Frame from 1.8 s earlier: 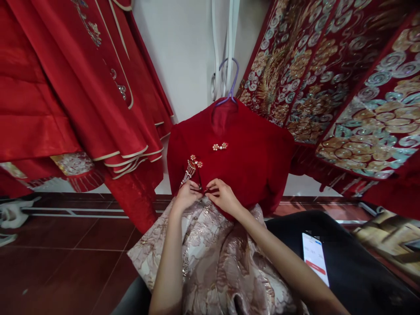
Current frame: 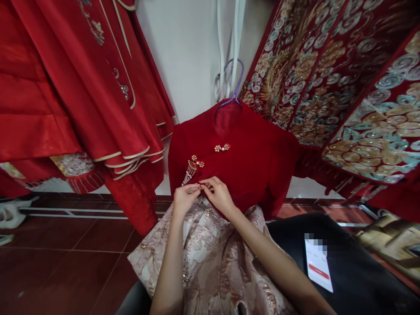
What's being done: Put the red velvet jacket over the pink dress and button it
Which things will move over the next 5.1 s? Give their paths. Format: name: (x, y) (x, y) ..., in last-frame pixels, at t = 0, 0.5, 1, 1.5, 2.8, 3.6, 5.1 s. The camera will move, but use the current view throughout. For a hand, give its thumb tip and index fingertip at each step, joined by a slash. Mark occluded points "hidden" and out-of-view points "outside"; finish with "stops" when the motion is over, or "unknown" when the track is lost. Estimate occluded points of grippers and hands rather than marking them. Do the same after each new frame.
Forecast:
red velvet jacket: (234, 159) (233, 159) (233, 159) (233, 159) (233, 158) (238, 160) (236, 131)
left hand: (202, 190)/(201, 186) (192, 186)/(194, 182) (200, 192)/(202, 187) (202, 188)/(200, 189) (201, 163)/(205, 161) (228, 153)/(228, 148) (200, 151)/(195, 157)
right hand: (204, 186)/(200, 183) (213, 193)/(209, 187) (209, 201)/(211, 186) (206, 202)/(207, 189) (221, 193)/(222, 188) (231, 212)/(232, 205) (247, 151)/(256, 132)

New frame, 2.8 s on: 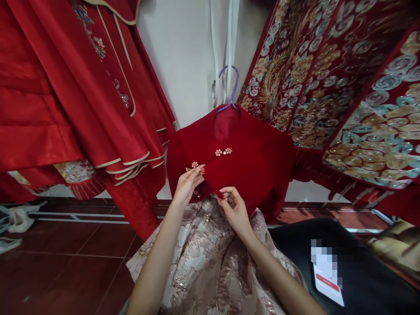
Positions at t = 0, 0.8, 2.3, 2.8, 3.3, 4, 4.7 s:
red velvet jacket: (232, 163) (236, 165) (234, 135) (232, 136) (230, 157) (183, 182) (183, 182)
pink brocade dress: (213, 259) (213, 259) (213, 259) (213, 259) (219, 235) stops
left hand: (199, 168)/(203, 166) (226, 158)/(226, 153) (198, 156)/(193, 162) (189, 143)/(189, 142) (184, 130)/(182, 135) (182, 134)/(183, 128) (174, 150)/(176, 154)
right hand: (218, 199)/(220, 193) (228, 219)/(229, 211) (245, 156)/(253, 136) (270, 144)/(280, 131) (277, 136)/(275, 137) (284, 132)/(285, 131) unknown

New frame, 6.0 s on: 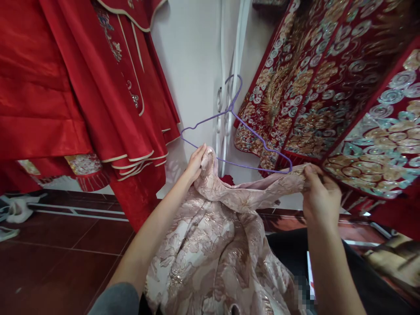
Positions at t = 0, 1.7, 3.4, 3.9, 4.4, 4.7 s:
red velvet jacket: (227, 180) (227, 180) (181, 181) (182, 175) (234, 162) (235, 158)
pink brocade dress: (218, 241) (221, 231) (215, 255) stops
left hand: (206, 145)/(208, 148) (174, 139)/(176, 143) (186, 169)/(181, 171) (186, 156)/(181, 158) unknown
right hand: (305, 168)/(307, 166) (275, 134)/(274, 132) unknown

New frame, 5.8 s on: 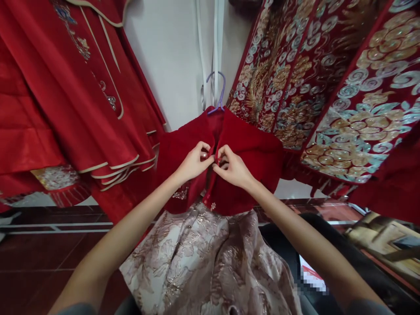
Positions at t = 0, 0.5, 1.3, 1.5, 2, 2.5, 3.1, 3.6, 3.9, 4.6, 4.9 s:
left hand: (215, 159)/(213, 152) (210, 161)/(206, 156) (215, 162)/(212, 162) (215, 161)/(212, 162) (216, 160)/(216, 158) (209, 158)/(219, 162) (200, 186)/(201, 181) (193, 176)/(186, 171) (193, 177)/(189, 172) (194, 175)/(190, 170) (194, 173)/(191, 170)
right hand: (213, 165)/(218, 158) (220, 160)/(216, 158) (217, 160)/(215, 155) (216, 160)/(217, 153) (211, 185)/(219, 156) (237, 188)/(237, 178) (203, 192)/(205, 182) (198, 175)/(197, 171) (198, 173)/(195, 169) (197, 171)/(194, 168) (195, 169)/(193, 168)

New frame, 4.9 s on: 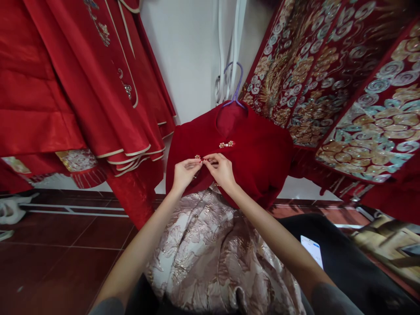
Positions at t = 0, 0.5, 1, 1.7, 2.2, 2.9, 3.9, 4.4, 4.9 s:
left hand: (204, 164)/(201, 161) (197, 173)/(197, 170) (211, 194)/(204, 189) (202, 187)/(203, 186) (207, 191)/(206, 188) (205, 192)/(207, 186) (210, 176)/(211, 184) (202, 162)/(205, 161) (221, 153)/(221, 151)
right hand: (206, 161)/(204, 159) (214, 172)/(210, 169) (218, 193)/(220, 189) (210, 187)/(211, 185) (211, 187)/(210, 186) (215, 194)/(215, 187) (217, 198)/(221, 192) (222, 201)/(225, 194) (227, 207)/(231, 203)

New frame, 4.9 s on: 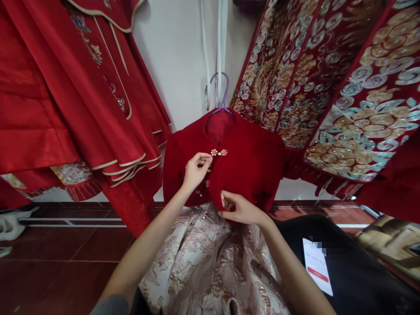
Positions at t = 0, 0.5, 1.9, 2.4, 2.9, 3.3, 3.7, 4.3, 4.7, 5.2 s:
red velvet jacket: (227, 164) (229, 164) (226, 139) (225, 135) (226, 158) (175, 189) stops
pink brocade dress: (210, 259) (210, 259) (210, 259) (210, 259) (210, 259) (211, 234) (213, 231) (213, 232) (213, 239) (214, 236)
left hand: (213, 159)/(213, 157) (223, 157)/(223, 156) (188, 160)/(179, 142) (165, 136)/(170, 126) (169, 169)/(174, 168) (177, 126)/(177, 118) (187, 135)/(188, 136) (170, 132)/(169, 134) (157, 154)/(158, 156) (176, 143)/(174, 142)
right hand: (220, 214)/(224, 209) (230, 222)/(227, 213) (246, 166)/(269, 153) unknown

